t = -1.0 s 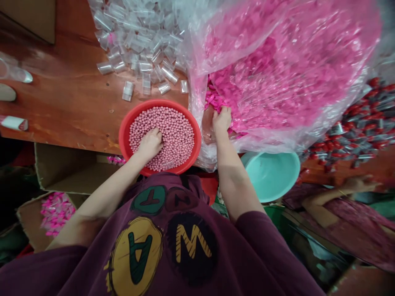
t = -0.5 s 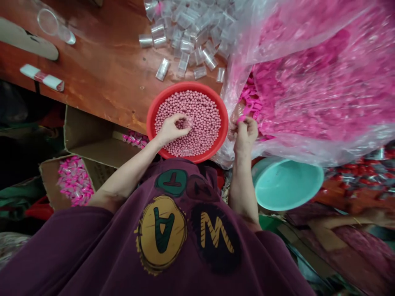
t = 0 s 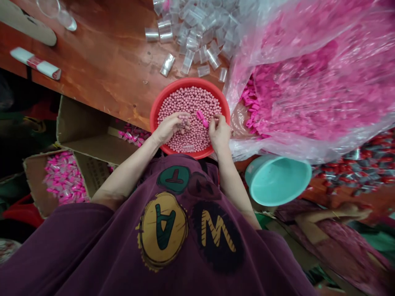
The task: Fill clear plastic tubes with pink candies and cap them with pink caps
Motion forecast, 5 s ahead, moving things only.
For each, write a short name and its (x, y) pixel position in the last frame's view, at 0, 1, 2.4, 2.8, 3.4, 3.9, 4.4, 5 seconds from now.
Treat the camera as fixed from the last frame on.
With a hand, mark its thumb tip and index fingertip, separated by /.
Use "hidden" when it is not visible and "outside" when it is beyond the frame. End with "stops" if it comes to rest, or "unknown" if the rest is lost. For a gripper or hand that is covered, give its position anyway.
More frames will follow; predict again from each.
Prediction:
clear plastic tube: (186, 124) (194, 123) (178, 129) hidden hidden hidden hidden hidden
pink cap: (201, 117) (197, 115) (179, 124) hidden hidden hidden hidden hidden
left hand: (184, 122)/(189, 116) (199, 117)/(198, 118) (181, 124)/(178, 123) (153, 130)/(156, 125) (196, 130)/(196, 119) (196, 127)/(193, 119) (184, 122)/(189, 123) (197, 121)/(201, 112)
right hand: (208, 118)/(210, 115) (201, 118)/(195, 112) (181, 140)/(185, 122) (185, 145)/(184, 144) (198, 122)/(194, 123) (195, 119)/(191, 122) (247, 113)/(242, 110) (251, 106)/(251, 102)

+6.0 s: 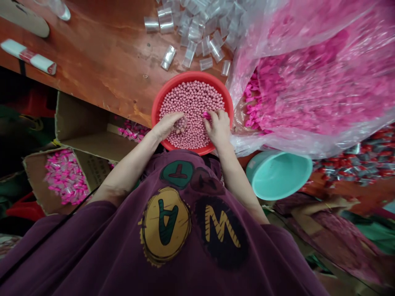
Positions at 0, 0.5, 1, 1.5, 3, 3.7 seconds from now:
clear plastic tube: (181, 125) (196, 120) (200, 120) (199, 121) (175, 84) hidden
pink cap: (206, 115) (205, 114) (203, 114) (202, 116) (177, 78) hidden
left hand: (186, 113)/(186, 120) (199, 120)/(200, 119) (205, 121)/(202, 121) (209, 115)/(204, 119) (184, 79)/(184, 80) (158, 79)/(155, 75)
right hand: (207, 117)/(207, 112) (204, 117)/(204, 111) (207, 116)/(203, 112) (207, 122)/(199, 116) (176, 93)/(177, 76) (189, 51)/(185, 47)

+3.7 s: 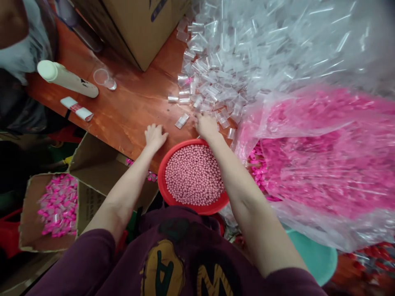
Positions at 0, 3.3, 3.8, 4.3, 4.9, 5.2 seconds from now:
bunch of clear plastic tubes: hidden (225, 97) (218, 155) (200, 177) (201, 181) (195, 182)
left hand: (168, 134)/(167, 130) (224, 88)/(221, 92) (214, 158)/(217, 145) unknown

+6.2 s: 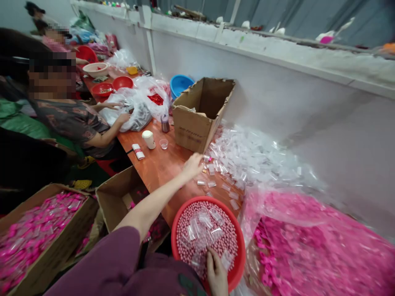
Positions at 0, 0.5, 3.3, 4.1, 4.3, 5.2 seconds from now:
bunch of clear plastic tubes: (204, 232) (204, 232) (204, 232) (204, 232) (204, 232) (196, 243)
large open cardboard box with blue label: (201, 113) (202, 113) (186, 145) stops
left hand: (201, 164)/(203, 159) (208, 133)/(207, 129) (190, 227)/(195, 227) (184, 229)/(189, 217) (185, 233)/(191, 224) (199, 229)/(201, 229)

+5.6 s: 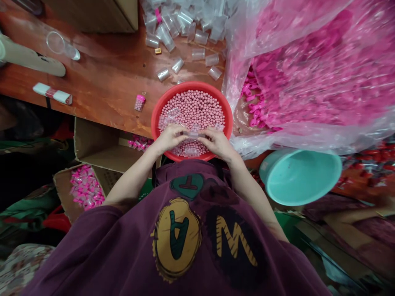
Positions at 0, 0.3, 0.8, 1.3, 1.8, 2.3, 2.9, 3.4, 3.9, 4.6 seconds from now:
clear plastic tube: hidden hidden (191, 130) (192, 128) (193, 126) (203, 117) (197, 117) (193, 117) (196, 122) (191, 128)
pink cap: hidden hidden hidden hidden hidden (227, 97) (230, 116) (220, 108) (202, 112) hidden
left hand: (187, 137)/(190, 135) (168, 137)/(168, 135) (194, 137)/(196, 125) (187, 106)/(192, 108) (198, 128)/(197, 117) (205, 121)/(210, 110) (198, 113)/(201, 116) (198, 117)/(199, 110) (200, 123)/(204, 116) (191, 127)/(197, 120)
right hand: (195, 137)/(193, 136) (209, 141)/(207, 141) (193, 137)/(186, 131) (235, 127)/(230, 124) (234, 102)/(233, 92) (230, 109)/(230, 100) (228, 125)/(229, 119) (219, 116)/(224, 111) (213, 117)/(209, 108) (196, 125)/(193, 124)

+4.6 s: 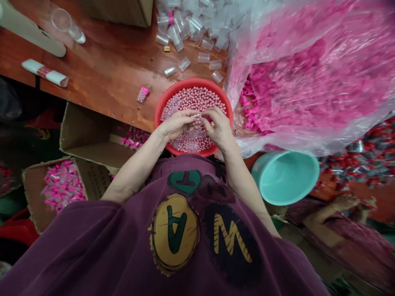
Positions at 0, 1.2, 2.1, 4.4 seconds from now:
pink cap: hidden (208, 110) (200, 115) hidden
right hand: (202, 118)/(199, 117) (209, 112)/(207, 105) (205, 119)/(203, 107) (193, 122)/(191, 121)

